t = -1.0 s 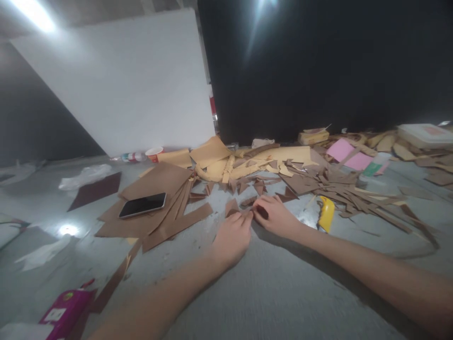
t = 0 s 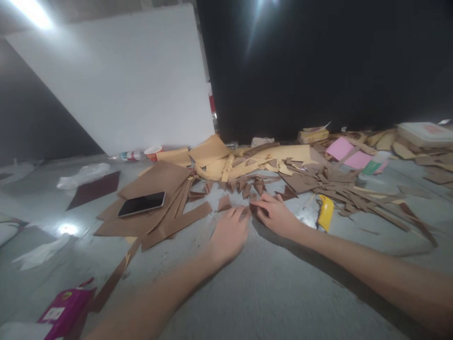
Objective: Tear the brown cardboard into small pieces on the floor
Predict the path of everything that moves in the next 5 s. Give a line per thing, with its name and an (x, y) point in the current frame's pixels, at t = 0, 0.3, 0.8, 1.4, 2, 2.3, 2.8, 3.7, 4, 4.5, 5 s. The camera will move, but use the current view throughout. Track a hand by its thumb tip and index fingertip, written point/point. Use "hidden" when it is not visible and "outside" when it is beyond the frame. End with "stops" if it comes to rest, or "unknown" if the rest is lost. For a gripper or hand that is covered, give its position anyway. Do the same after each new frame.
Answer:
right hand: (258, 208)/(250, 207) (258, 208)/(250, 208) (259, 209)/(253, 211) (259, 210)/(249, 210) (258, 211)/(250, 213) (258, 210)/(249, 213) (259, 213)/(247, 215) (258, 215)/(252, 221) (259, 216)/(258, 224) (259, 216)/(252, 221) (259, 218)/(253, 222)

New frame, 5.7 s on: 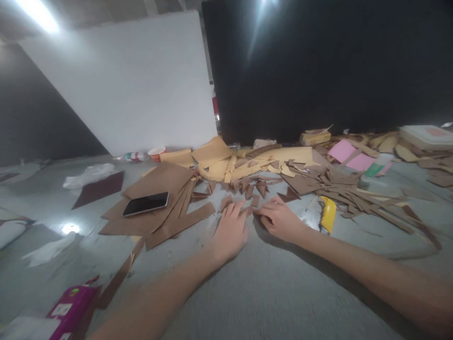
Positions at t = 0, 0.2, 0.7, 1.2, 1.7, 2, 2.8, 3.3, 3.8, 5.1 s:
right hand: (263, 215)/(257, 220) (255, 221)/(252, 215) (253, 220)/(253, 217) (255, 216)/(254, 218) (255, 216)/(254, 219) (254, 218)/(253, 218) (253, 221)/(252, 221) (254, 219)/(253, 220) (254, 219)/(254, 222) (257, 213)/(259, 217)

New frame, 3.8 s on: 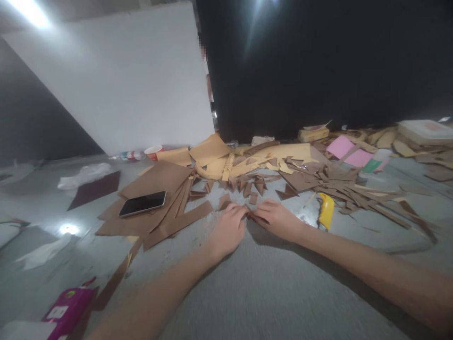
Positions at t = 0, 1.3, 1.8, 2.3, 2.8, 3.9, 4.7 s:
left hand: (239, 220)/(253, 214) (246, 220)/(254, 217) (244, 220)/(254, 217) (245, 220)/(253, 219) (245, 221)/(253, 218) (244, 220)/(256, 220) (250, 223)/(254, 223)
right hand: (253, 217)/(253, 219) (255, 211)/(258, 214) (257, 212)/(266, 225) (259, 212)/(267, 225) (258, 212)/(267, 226) (256, 212)/(254, 213) (257, 212)/(258, 217)

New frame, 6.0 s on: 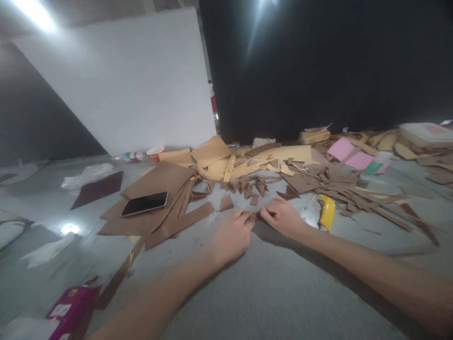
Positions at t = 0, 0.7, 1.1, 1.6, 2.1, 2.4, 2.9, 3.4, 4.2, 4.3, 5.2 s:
left hand: (253, 229)/(256, 225) (248, 224)/(259, 220) (248, 224)/(258, 220) (248, 225)/(259, 221) (245, 221)/(254, 214) (246, 222)/(254, 215) (246, 223)/(255, 216) (246, 223)/(257, 217) (246, 224)/(256, 214) (246, 224)/(254, 213) (245, 227)/(255, 218)
right hand: (261, 208)/(273, 223) (260, 206)/(270, 221) (262, 204)/(261, 212) (257, 208)/(261, 215) (257, 213)/(258, 221) (257, 212)/(256, 218) (256, 209)/(259, 214) (255, 207)/(260, 212) (259, 211)/(269, 224) (257, 215)/(266, 225) (259, 203)/(260, 211)

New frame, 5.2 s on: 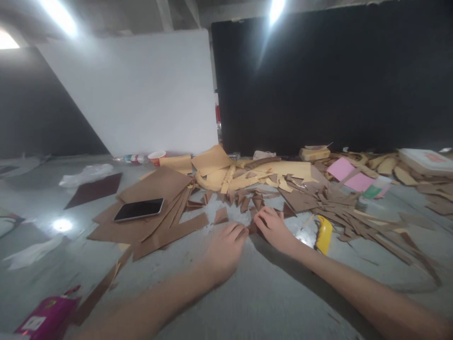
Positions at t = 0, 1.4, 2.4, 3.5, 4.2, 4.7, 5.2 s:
left hand: (239, 243)/(250, 234) (238, 245)/(250, 234) (244, 242)/(249, 233) (244, 239)/(252, 237) (241, 237)/(252, 229) (242, 236)/(251, 232) (246, 230)/(246, 234)
right hand: (256, 217)/(256, 226) (250, 229)/(252, 232) (254, 229)/(257, 238) (262, 234)/(255, 237) (259, 234)/(256, 238) (252, 234)/(255, 237) (253, 229)/(252, 230)

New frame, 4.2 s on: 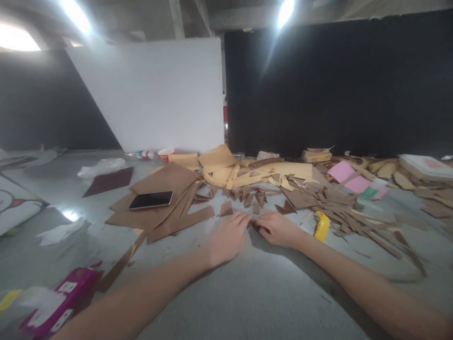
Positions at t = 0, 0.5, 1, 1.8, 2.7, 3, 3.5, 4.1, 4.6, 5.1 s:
small brown cardboard piece: (252, 222) (250, 224) (250, 221) (249, 219) (245, 215) (245, 216) (244, 216) (249, 220) stops
left hand: (244, 229)/(254, 223) (245, 228)/(253, 225) (249, 223)/(249, 227) (247, 222)/(246, 227) (246, 214)/(248, 213) (245, 215)/(244, 215) (245, 214)/(242, 218) (252, 220)/(253, 223) (251, 222)/(250, 231) (251, 224)/(251, 231)
right hand: (261, 228)/(258, 232) (254, 228)/(256, 231) (255, 222)/(254, 224) (256, 224)/(252, 223) (256, 224)/(247, 219) (255, 226)/(246, 223) (258, 220)/(254, 219) (254, 222)/(258, 230) (254, 221)/(258, 229) (254, 221)/(254, 226)

